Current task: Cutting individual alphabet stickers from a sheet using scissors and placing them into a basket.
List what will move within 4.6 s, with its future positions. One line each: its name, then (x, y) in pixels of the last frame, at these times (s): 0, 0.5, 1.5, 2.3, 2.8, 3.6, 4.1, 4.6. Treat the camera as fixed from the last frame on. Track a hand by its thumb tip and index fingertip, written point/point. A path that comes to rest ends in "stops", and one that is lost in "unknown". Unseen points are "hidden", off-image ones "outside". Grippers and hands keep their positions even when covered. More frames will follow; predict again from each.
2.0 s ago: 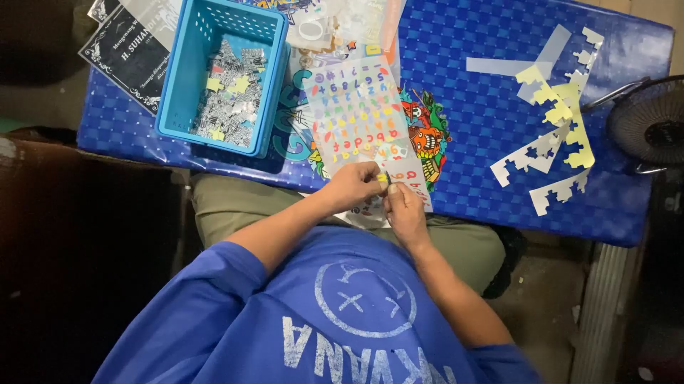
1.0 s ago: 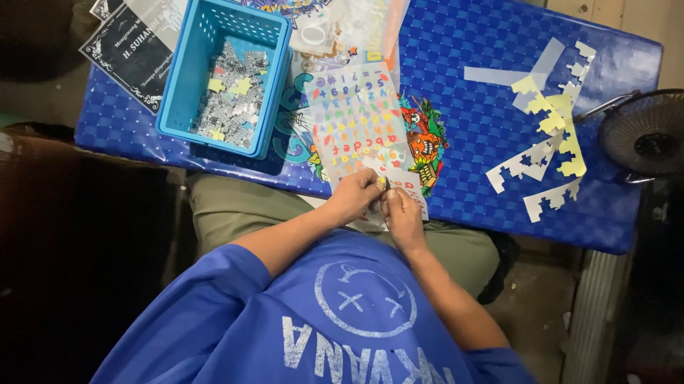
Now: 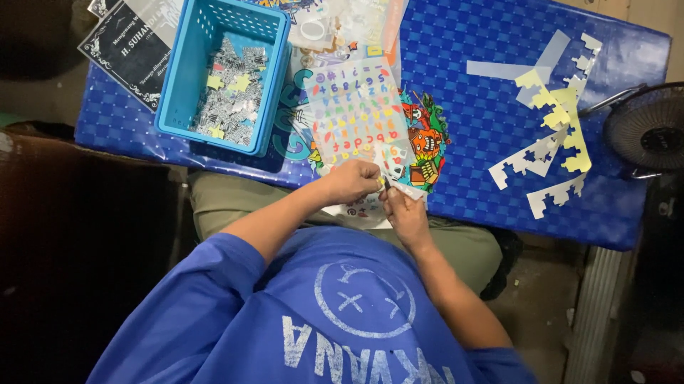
small scissors: (387, 188) (387, 189) (393, 173) (396, 156) (429, 169) (447, 182) (459, 188) (448, 198)
translucent alphabet sticker sheet: (383, 196) (384, 195) (383, 188) (391, 173) (383, 171) (386, 172) (386, 172) (382, 167)
small yellow letter sticker: (381, 181) (381, 182) (387, 164) (392, 148) (346, 126) hidden hidden hidden
left hand: (379, 186)/(370, 192) (377, 189)/(368, 193) (380, 170)/(376, 173) (387, 152)/(381, 155) (345, 132)/(346, 136) (224, 83)/(228, 87) (317, 131)/(323, 113) (351, 217)/(364, 175)
right hand: (391, 188)/(380, 204) (393, 191)/(380, 203) (398, 175)/(387, 186) (401, 157)/(390, 167) (429, 175)/(415, 177) (449, 184)/(437, 184) (447, 184)/(443, 190) (432, 195)/(431, 192)

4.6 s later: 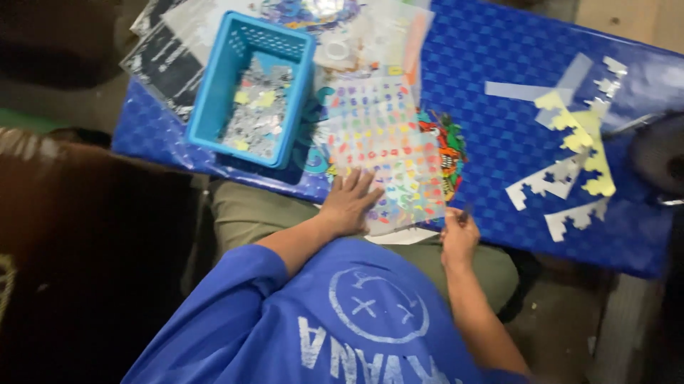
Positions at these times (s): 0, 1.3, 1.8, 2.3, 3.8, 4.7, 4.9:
small scissors: (465, 217) (476, 215) (484, 218) (510, 229) (491, 186) (385, 214) (387, 207)
translucent alphabet sticker sheet: (400, 183) (426, 193) (446, 196) (467, 197) (400, 164) (398, 178) (399, 172)
left hand: (367, 232)/(381, 191) (358, 203)/(353, 176) (358, 198)/(350, 170) (358, 198)/(349, 170) (375, 159)/(373, 157) (356, 202)/(358, 186) (366, 189)/(363, 187)
right hand: (448, 213)/(447, 211) (452, 218)/(462, 204) (473, 222)/(504, 208) (495, 212)/(520, 206) (493, 190)/(501, 167) (389, 211)/(376, 214) (392, 205)/(377, 210)

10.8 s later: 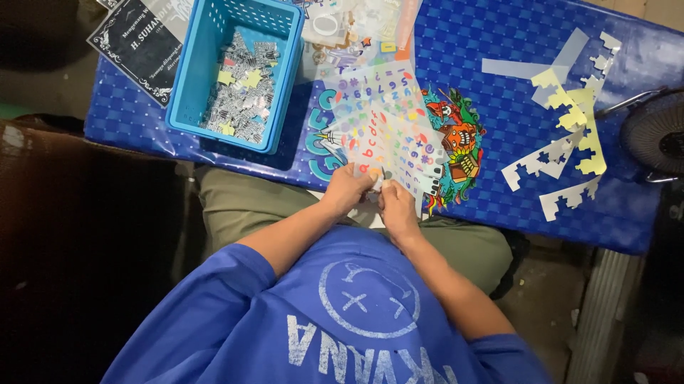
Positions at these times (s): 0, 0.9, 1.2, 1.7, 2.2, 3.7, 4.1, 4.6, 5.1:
translucent alphabet sticker sheet: (394, 153) (395, 152) (394, 152) (395, 151) (400, 158) (396, 161) (396, 163) stops

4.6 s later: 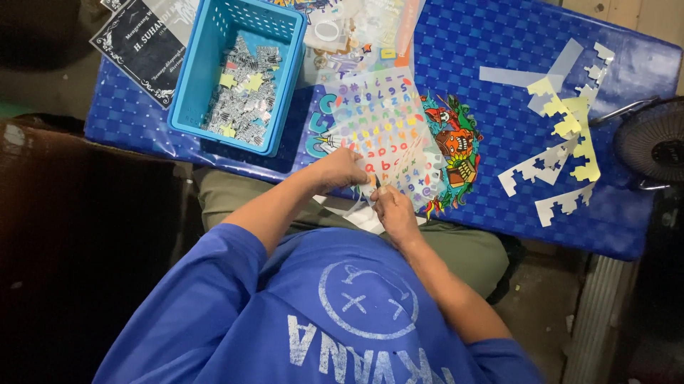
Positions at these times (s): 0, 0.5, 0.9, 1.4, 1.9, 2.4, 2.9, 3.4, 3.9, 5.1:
small scissors: (378, 185) (380, 184) (385, 181) (383, 181) (384, 181) (382, 182) (385, 181) (384, 181) (387, 181) (393, 179)
left hand: (363, 181)/(365, 177) (367, 179)/(367, 175) (383, 183)/(376, 182) (371, 179)/(368, 182) (369, 181)/(363, 184) (370, 180)/(360, 182) (373, 182)/(364, 186) (371, 180)/(362, 183) (368, 187)/(367, 180) (358, 151)/(349, 152)
right hand: (383, 189)/(372, 200) (384, 189)/(372, 200) (390, 185)/(377, 197) (388, 186)/(376, 197) (388, 184)/(376, 196) (386, 185)/(374, 197) (389, 185)/(376, 196) (389, 185)/(376, 196) (391, 186)/(379, 197) (398, 185)/(382, 192)

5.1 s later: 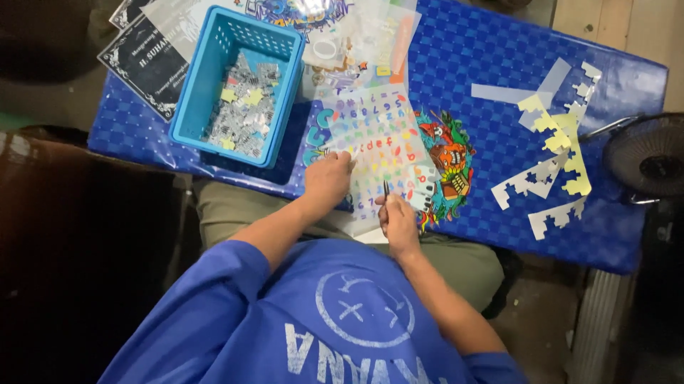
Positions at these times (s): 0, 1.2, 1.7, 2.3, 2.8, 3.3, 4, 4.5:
small scissors: (386, 192) (403, 195) (385, 163) (412, 164) (415, 172) (392, 202) stops
translucent alphabet sticker sheet: (385, 177) (392, 169) (376, 187) (390, 186) (388, 193) (387, 199) (387, 206) (385, 207)
left hand: (352, 165)/(343, 166) (367, 170)/(368, 168) (358, 185)/(362, 182) (376, 165)/(377, 167) (381, 167)/(380, 168) (383, 177)/(383, 179) (381, 190)/(381, 192) (381, 191)/(379, 191)
right hand: (391, 197)/(376, 205) (400, 201)/(396, 188) (377, 170)/(371, 156) (405, 169)/(417, 175) (414, 173)/(414, 165) (396, 196)/(378, 202) (398, 202)/(384, 208) (395, 202)/(382, 210)

